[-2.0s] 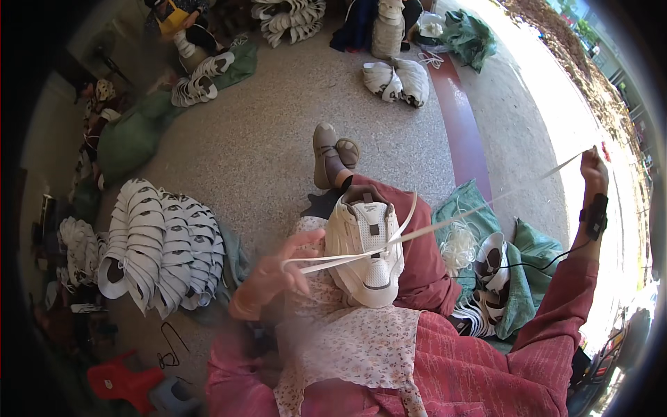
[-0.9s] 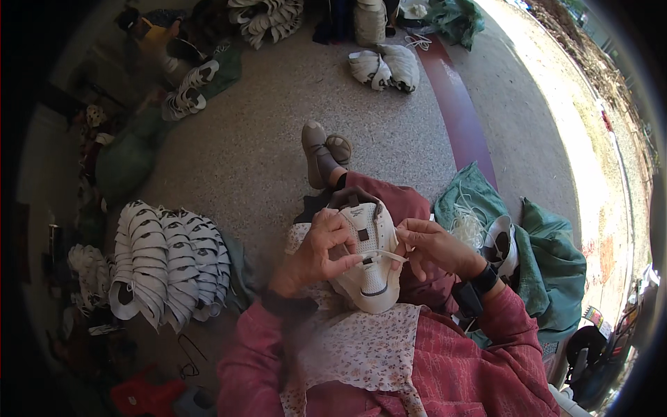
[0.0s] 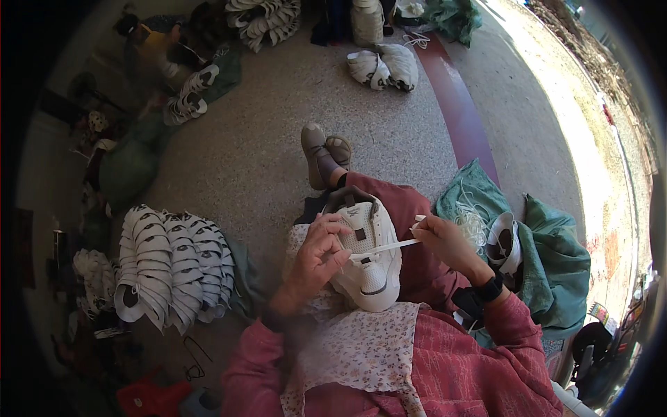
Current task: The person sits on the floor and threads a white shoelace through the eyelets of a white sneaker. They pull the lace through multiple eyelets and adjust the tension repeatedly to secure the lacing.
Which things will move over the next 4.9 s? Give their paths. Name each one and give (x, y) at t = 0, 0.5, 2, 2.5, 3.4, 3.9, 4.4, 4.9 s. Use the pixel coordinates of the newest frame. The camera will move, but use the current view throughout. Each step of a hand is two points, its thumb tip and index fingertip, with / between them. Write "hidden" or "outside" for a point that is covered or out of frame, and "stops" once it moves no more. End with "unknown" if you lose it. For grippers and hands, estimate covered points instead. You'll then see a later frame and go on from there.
white sneaker: (367, 250) (368, 252) (363, 250) (362, 249) (364, 256) (356, 252) stops
white shoelace: (381, 249) (381, 252) (393, 257) (377, 256) (384, 257) (309, 239) (337, 257) (329, 248)
left hand: (349, 258)/(341, 257) (370, 247)/(369, 237) (373, 247)/(373, 239) (322, 213)/(316, 213) (367, 238)/(364, 234) (144, 216)/(141, 212) (309, 251)/(323, 256) (265, 230)/(277, 227)
right hand: (417, 231)/(420, 236) (395, 249)/(392, 244) (390, 254)/(386, 238) (385, 245)/(383, 235) (396, 251)/(392, 241) (391, 237)/(384, 237) (362, 255)/(365, 245) (351, 240)/(355, 235)

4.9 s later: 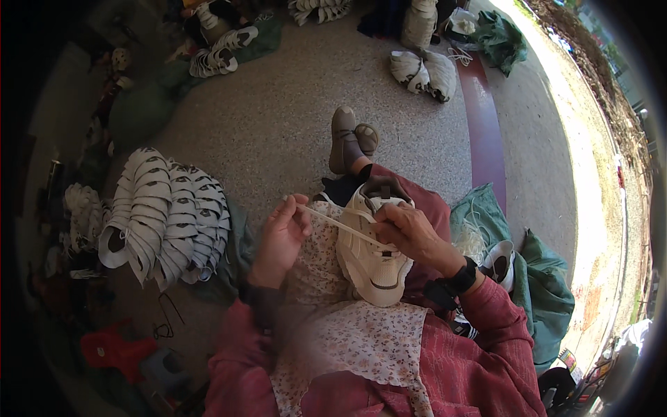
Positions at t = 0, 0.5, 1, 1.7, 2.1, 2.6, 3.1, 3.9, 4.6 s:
white shoelace: (352, 231) (360, 247) (357, 248) (393, 244) (398, 243) (398, 247) (394, 250) (376, 248) (397, 251)
left hand: (289, 198)/(302, 199) (167, 235)/(169, 227) (171, 228)/(182, 223) (348, 229)/(354, 235) (353, 245)/(351, 253) (363, 249)/(356, 256) (371, 242)/(362, 242) (364, 257)/(362, 237) (376, 265)/(369, 249)
right hand: (377, 229)/(382, 225) (498, 209)/(477, 232) (505, 227)/(504, 223) outside outside (391, 321)/(396, 310) (385, 287)/(385, 282) (386, 246)/(378, 238) (482, 168)/(474, 183)

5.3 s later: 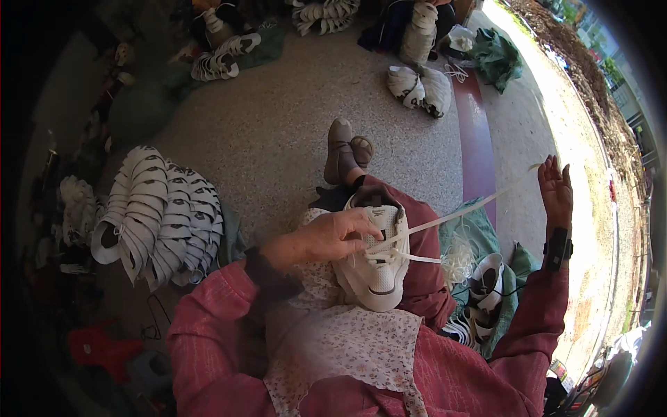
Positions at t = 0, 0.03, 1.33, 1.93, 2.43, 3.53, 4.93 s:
white shoelace: (396, 239) (393, 239) (381, 248) (389, 250) (388, 252) (357, 216) (376, 248)
left hand: (367, 253)/(382, 244) (368, 249)/(382, 240) (337, 237)/(337, 229) (394, 240)/(394, 233) (394, 243)/(395, 237) (204, 122)/(200, 123) (385, 230)/(374, 226)
right hand: (565, 171)/(561, 164) (557, 171)/(552, 163) (414, 244)/(410, 250) (412, 241)/(409, 245) (410, 244)/(408, 221) (401, 237)/(398, 229) (407, 253)/(399, 244)

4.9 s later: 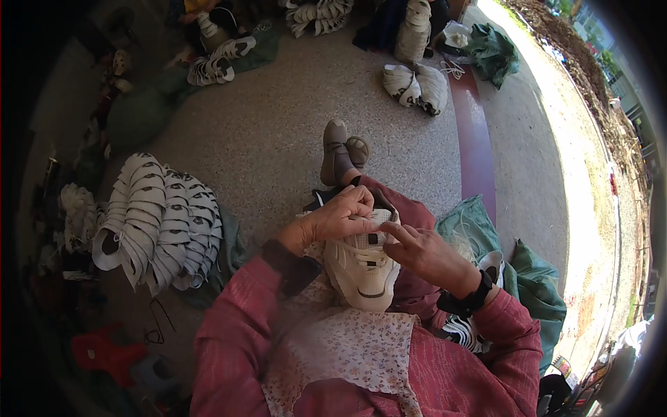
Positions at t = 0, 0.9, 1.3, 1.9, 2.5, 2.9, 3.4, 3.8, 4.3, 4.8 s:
white shoelace: (367, 250) (369, 252) (368, 251) (365, 251) (390, 237) (406, 232) (377, 258) (371, 253) (371, 245) (365, 243)
left hand: (376, 232)/(365, 228) (377, 234)/(366, 233) (378, 235)/(363, 231) (373, 205)/(367, 206) (366, 258)/(361, 246) (382, 252)/(370, 236) (383, 252)/(377, 246) (370, 246)/(361, 233) (363, 241)/(348, 236) (355, 237)/(337, 242)
right hand: (399, 255)/(390, 246) (405, 252)/(394, 244) (396, 250)/(396, 243) (392, 240)/(388, 228) (451, 213)/(442, 205) (492, 230)/(494, 220) (399, 247)/(391, 238) (389, 256)/(381, 246) (386, 255)/(386, 247) (376, 245)/(375, 241)

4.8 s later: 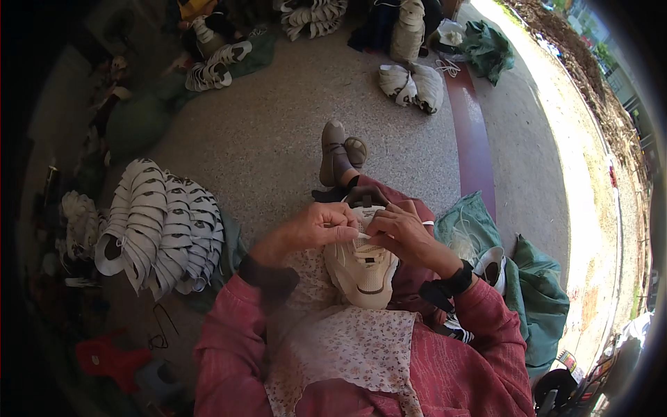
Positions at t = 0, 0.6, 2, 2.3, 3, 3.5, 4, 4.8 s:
white shoelace: (365, 240) (335, 249) (327, 256) (343, 252) (358, 254) (361, 254) (353, 254) (377, 243)
left hand: (354, 233)/(337, 240) (202, 251)/(205, 259) (236, 212)/(229, 194) (333, 237)/(334, 233) (347, 250)/(342, 256) (346, 240)/(344, 247) (349, 240)/(351, 219) (363, 256)/(357, 246)
right hand: (376, 242)/(375, 238) (376, 251)/(374, 246) (364, 244)/(363, 240) (367, 242)/(363, 238) (365, 246)/(362, 240) (364, 242)/(363, 235) (362, 245)/(362, 238) (415, 184)/(405, 196)

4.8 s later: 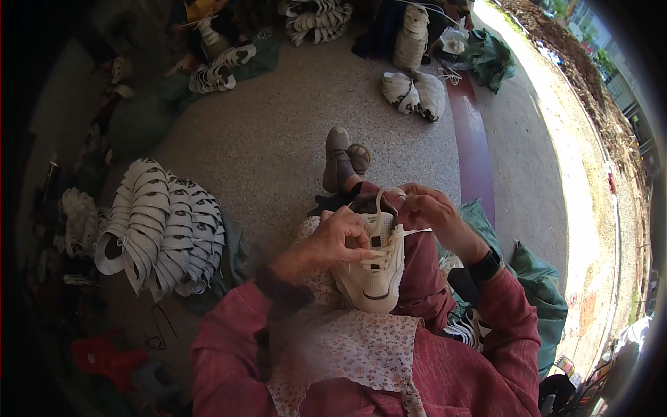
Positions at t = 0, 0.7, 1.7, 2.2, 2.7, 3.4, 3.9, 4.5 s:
white shoelace: (382, 248) (391, 238) (395, 240) (405, 242) (394, 242) (374, 252) stops
left hand: (367, 261)/(361, 252) (374, 253)/(374, 240) (375, 216)/(371, 209) (386, 225)/(367, 194) (381, 226)/(382, 214) (383, 219)/(384, 214) stops
right hand: (419, 191)/(409, 202) (561, 160)/(557, 158) (510, 210)/(498, 231) (557, 245)/(556, 236) (420, 238)/(417, 230) (387, 245)/(384, 240) (389, 240)/(389, 237) (381, 243)/(388, 243)

